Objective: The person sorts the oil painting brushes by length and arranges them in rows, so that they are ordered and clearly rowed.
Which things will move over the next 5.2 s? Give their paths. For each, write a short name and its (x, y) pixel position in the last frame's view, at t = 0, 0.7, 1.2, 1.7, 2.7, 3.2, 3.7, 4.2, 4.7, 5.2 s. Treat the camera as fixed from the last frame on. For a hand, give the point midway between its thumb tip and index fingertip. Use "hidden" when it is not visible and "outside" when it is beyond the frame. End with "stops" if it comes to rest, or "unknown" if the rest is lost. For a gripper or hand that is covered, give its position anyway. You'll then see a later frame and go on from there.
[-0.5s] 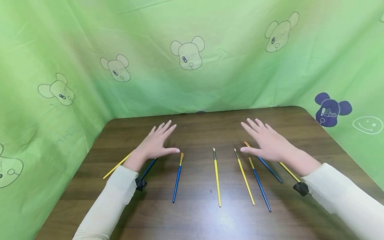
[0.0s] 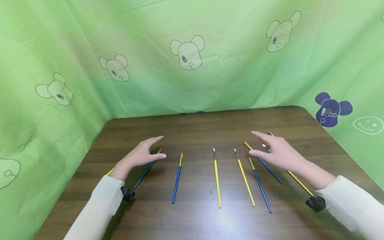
blue-handled paintbrush: (148, 169) (148, 169) (148, 169) (147, 169) (148, 167) (149, 164) (156, 159) (166, 152) (179, 145) (190, 140)
blue-handled paintbrush: (263, 163) (263, 163) (263, 163) (263, 162) (263, 162) (263, 161) (260, 154) (249, 144) (239, 138) (232, 135)
left hand: (174, 146) (165, 156) (162, 160) (164, 162) (164, 163) (164, 159) (170, 152) (180, 145) (194, 139) (204, 135)
right hand: (260, 141) (271, 155) (271, 160) (271, 161) (271, 162) (272, 159) (268, 153) (258, 143) (248, 137) (241, 134)

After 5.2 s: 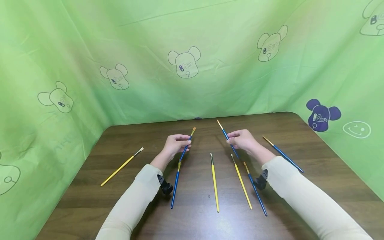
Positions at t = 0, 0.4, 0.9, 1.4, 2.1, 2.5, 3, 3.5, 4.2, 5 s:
blue-handled paintbrush: (187, 145) (194, 141) (195, 138) (199, 137) (201, 135) stops
blue-handled paintbrush: (228, 139) (223, 137) (216, 136) (215, 135) stops
left hand: (201, 140) (207, 137) (208, 133) (211, 133) stops
right hand: (237, 139) (231, 138) (225, 135) (224, 135) stops

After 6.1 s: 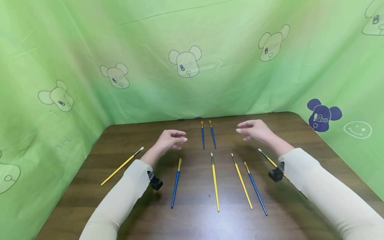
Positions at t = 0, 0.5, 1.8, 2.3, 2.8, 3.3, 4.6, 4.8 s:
blue-handled paintbrush: (176, 183) (176, 183) (177, 183) (176, 183) (176, 182) (176, 182) (174, 177) (176, 174)
blue-handled paintbrush: (284, 154) (284, 154) (284, 154) (284, 154) (284, 154) (284, 154) (281, 148) (276, 146)
left hand: (197, 137) (185, 152) (189, 173) (189, 173) (189, 172) (190, 173) (189, 169) (189, 167)
right hand: (247, 128) (273, 135) (290, 146) (289, 147) (288, 149) (288, 149) (285, 143) (281, 141)

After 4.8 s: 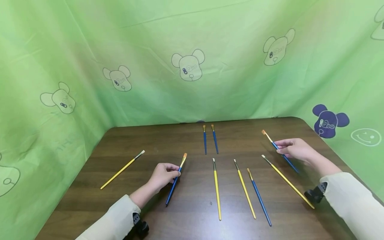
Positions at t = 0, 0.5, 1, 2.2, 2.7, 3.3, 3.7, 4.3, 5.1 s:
blue-handled paintbrush: (176, 179) (181, 168) (187, 158) (192, 141) stops
blue-handled paintbrush: (281, 152) (263, 145) (248, 144) (224, 138) stops
left hand: (191, 172) (194, 160) (199, 152) (204, 138) stops
right hand: (285, 147) (269, 141) (256, 139) (233, 133) (232, 134) stops

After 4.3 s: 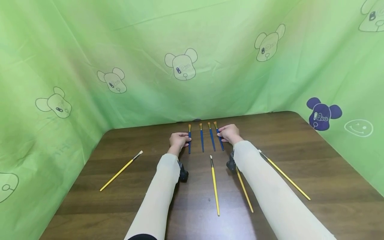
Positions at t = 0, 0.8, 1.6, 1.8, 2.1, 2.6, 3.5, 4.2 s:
right hand: (228, 133) (228, 133) (229, 129) (231, 129) (236, 131) (250, 146) (258, 175) (258, 180)

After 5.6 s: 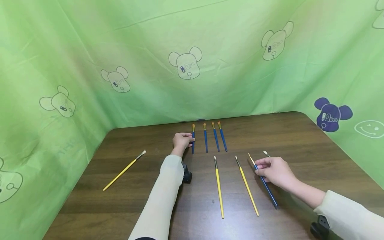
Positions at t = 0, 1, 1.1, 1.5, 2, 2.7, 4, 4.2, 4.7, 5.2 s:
blue-handled paintbrush: (263, 181) (244, 142) (243, 141) (240, 137) (238, 135) stops
right hand: (266, 168) (251, 133) (249, 132) (248, 128) (246, 128) stops

